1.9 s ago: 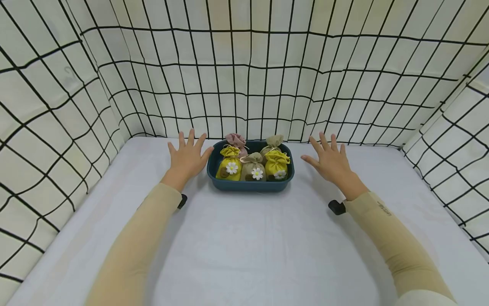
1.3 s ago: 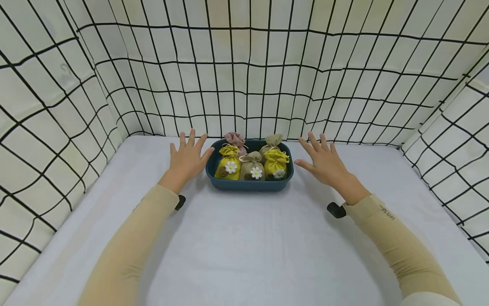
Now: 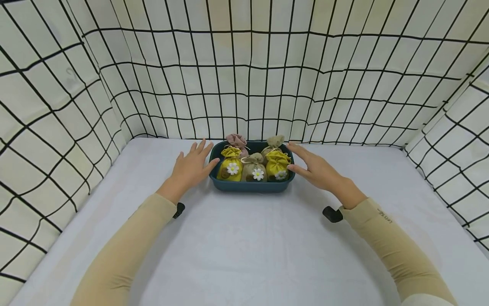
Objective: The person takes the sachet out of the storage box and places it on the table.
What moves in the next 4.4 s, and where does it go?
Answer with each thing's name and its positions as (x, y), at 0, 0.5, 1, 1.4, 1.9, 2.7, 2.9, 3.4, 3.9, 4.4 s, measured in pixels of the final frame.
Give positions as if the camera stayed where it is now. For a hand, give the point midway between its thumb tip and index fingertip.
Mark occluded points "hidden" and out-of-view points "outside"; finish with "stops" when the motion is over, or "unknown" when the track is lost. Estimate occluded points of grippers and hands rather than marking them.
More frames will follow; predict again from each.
right hand: (278, 155) (276, 154) (270, 157) (269, 158) (268, 161) (268, 164) stops

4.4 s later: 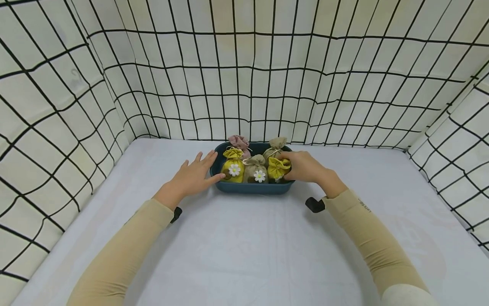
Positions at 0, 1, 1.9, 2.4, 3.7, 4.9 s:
yellow sachet with white daisy: (279, 170) (283, 161) (288, 154) (291, 153) (309, 153) (331, 153)
right hand: (270, 168) (276, 158) (283, 150) (287, 150) (305, 152) (326, 150)

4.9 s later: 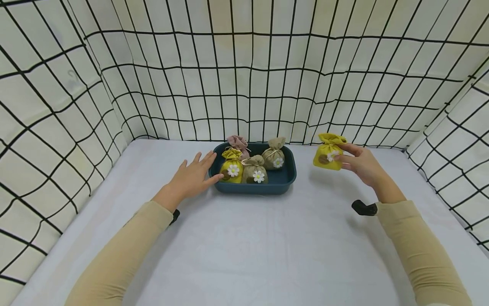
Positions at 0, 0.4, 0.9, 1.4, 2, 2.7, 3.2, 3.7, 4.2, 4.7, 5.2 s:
yellow sachet with white daisy: (329, 153) (331, 157) (334, 159) (341, 156) (347, 155) stops
right hand: (325, 150) (327, 155) (329, 156) (337, 153) (341, 153) (340, 151) (338, 151) (339, 152) (341, 154) (344, 159) (345, 159)

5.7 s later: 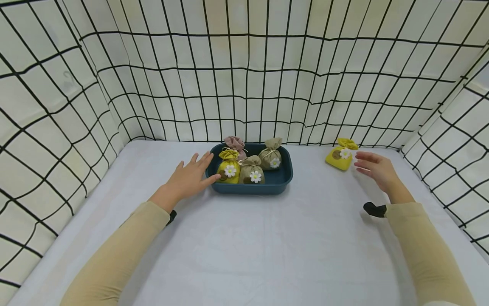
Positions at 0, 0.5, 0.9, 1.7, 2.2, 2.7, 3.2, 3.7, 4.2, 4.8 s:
right hand: (346, 156) (343, 153) (332, 152) (299, 159) (281, 161) (271, 158) (262, 160) (256, 165) (254, 170) (251, 171)

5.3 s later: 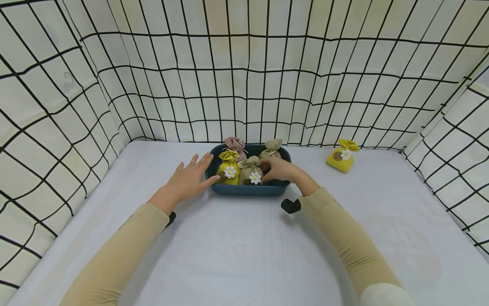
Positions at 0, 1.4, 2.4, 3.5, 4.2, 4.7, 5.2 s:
beige sachet with white daisy: (251, 173) (249, 172) (258, 167) (272, 163) (284, 163) (294, 161) (300, 162)
right hand: (248, 174) (246, 171) (256, 164) (271, 162) (283, 161) (292, 159) (299, 159)

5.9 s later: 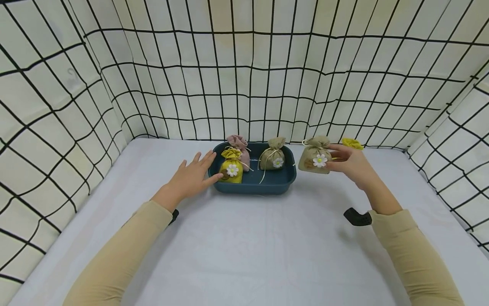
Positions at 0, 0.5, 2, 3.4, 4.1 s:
beige sachet with white daisy: (316, 156) (326, 154) (358, 158) (374, 166) (373, 165)
right hand: (314, 155) (325, 154) (357, 156) (371, 167) (370, 166)

